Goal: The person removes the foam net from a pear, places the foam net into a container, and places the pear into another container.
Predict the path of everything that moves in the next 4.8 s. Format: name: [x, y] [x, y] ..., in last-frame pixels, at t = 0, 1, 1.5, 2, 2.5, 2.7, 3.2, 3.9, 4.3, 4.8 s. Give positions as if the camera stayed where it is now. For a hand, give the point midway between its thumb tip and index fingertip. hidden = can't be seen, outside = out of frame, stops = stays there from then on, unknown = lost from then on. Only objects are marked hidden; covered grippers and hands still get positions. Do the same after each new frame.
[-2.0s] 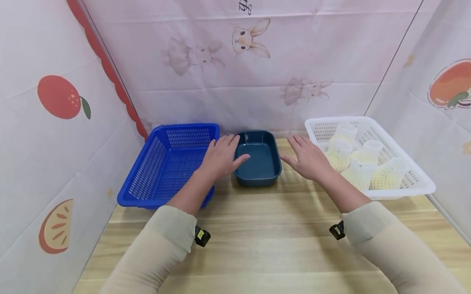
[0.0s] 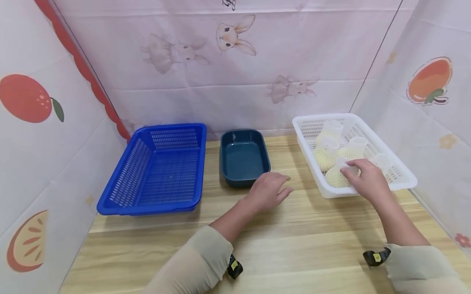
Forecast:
yellow pear: [337, 177] [333, 178] [329, 173] [289, 191] [261, 211] [252, 212] [248, 211] stops
white foam net: [341, 173] [335, 173] [330, 167] [290, 184] [259, 203] [251, 204] [247, 205] stops
left hand: [288, 184] [293, 195] [292, 189] [286, 184] [262, 192] [254, 193] [245, 194] [248, 191] [248, 191] [245, 196]
right hand: [341, 165] [340, 165] [336, 160] [299, 177] [262, 192] [252, 193] [242, 187] [251, 196] stops

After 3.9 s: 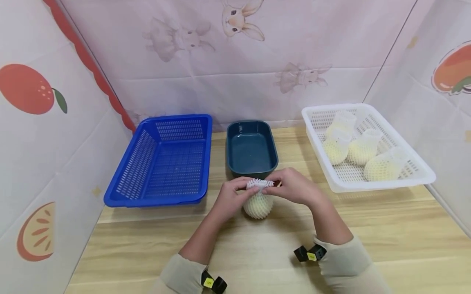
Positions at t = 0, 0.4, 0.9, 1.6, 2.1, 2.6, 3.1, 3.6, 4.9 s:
white foam net: [258, 199] [258, 199] [257, 198] [257, 199] [257, 196] [257, 190] [256, 184] [266, 171] [257, 147]
left hand: [256, 185] [256, 185] [253, 191] [252, 194] [253, 189] [251, 183] [252, 180] [261, 170] [236, 144]
right hand: [259, 191] [257, 190] [258, 190] [259, 193] [258, 190] [253, 191] [246, 188] [248, 176] [265, 147]

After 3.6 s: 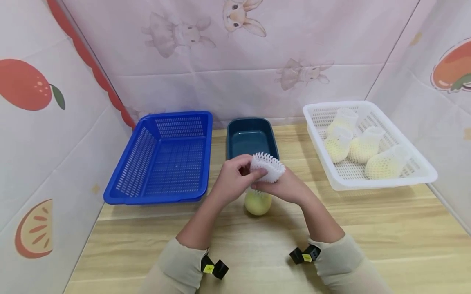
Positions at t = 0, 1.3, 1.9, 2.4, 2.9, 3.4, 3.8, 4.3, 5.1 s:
yellow pear: [258, 202] [258, 202] [258, 202] [258, 202] [258, 202] [258, 202] [258, 202] [256, 202] [248, 188]
white foam net: [266, 169] [258, 144] [252, 155] [251, 160] [249, 160] [249, 161] [249, 162] [249, 162] [254, 161]
left hand: [262, 168] [237, 142] [252, 164] [256, 169] [254, 168] [253, 178] [259, 188] [257, 187] [247, 170]
right hand: [248, 175] [266, 145] [260, 158] [256, 152] [256, 164] [257, 166] [257, 166] [259, 165] [246, 164]

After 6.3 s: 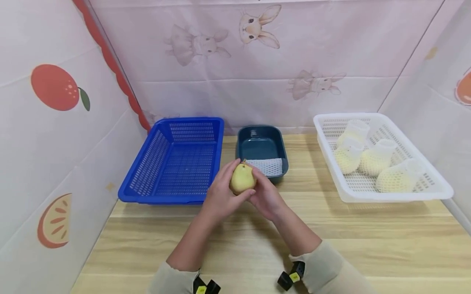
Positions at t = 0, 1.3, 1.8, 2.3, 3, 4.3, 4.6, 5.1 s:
yellow pear: [243, 180] [198, 183] [199, 186] [200, 185] hidden [199, 187] stops
left hand: [244, 174] [201, 183] [202, 183] [203, 178] [232, 165] [256, 178] stops
right hand: [244, 166] [207, 194] [208, 195] [209, 193] [247, 174] [407, 157] [402, 160] [402, 164]

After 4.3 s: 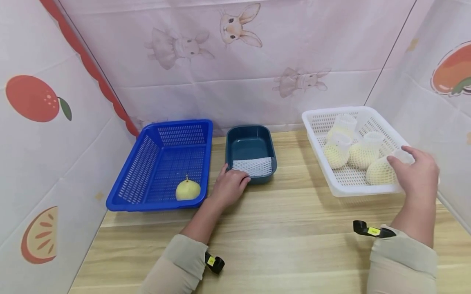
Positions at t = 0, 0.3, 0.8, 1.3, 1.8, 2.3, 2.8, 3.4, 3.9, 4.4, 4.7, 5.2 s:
yellow pear: [380, 172] [380, 172] [379, 173] [376, 163] [334, 161] [268, 196] [260, 204] stops
white foam net: [387, 168] [387, 168] [383, 168] [379, 159] [339, 156] [269, 191] [259, 199] stops
left hand: [246, 178] [247, 177] [248, 179] [247, 179] [248, 181] [248, 182] [252, 189] stops
right hand: [394, 149] [390, 153] [390, 157] [392, 142] [340, 144] [265, 177] [252, 188] [263, 188] [262, 191] [260, 190] [260, 189] [260, 186]

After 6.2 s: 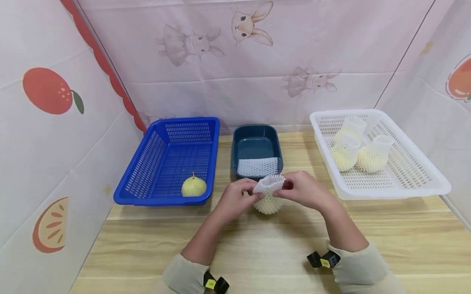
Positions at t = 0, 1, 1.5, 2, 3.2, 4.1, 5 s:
white foam net: [268, 192] [271, 179] [275, 175] [264, 162] [256, 145] [252, 153] [252, 151]
left hand: [260, 193] [264, 182] [278, 176] [261, 155] [254, 153] [259, 162] [261, 157]
right hand: [271, 193] [260, 183] [265, 180] [265, 171] [266, 142] [259, 152] [260, 157]

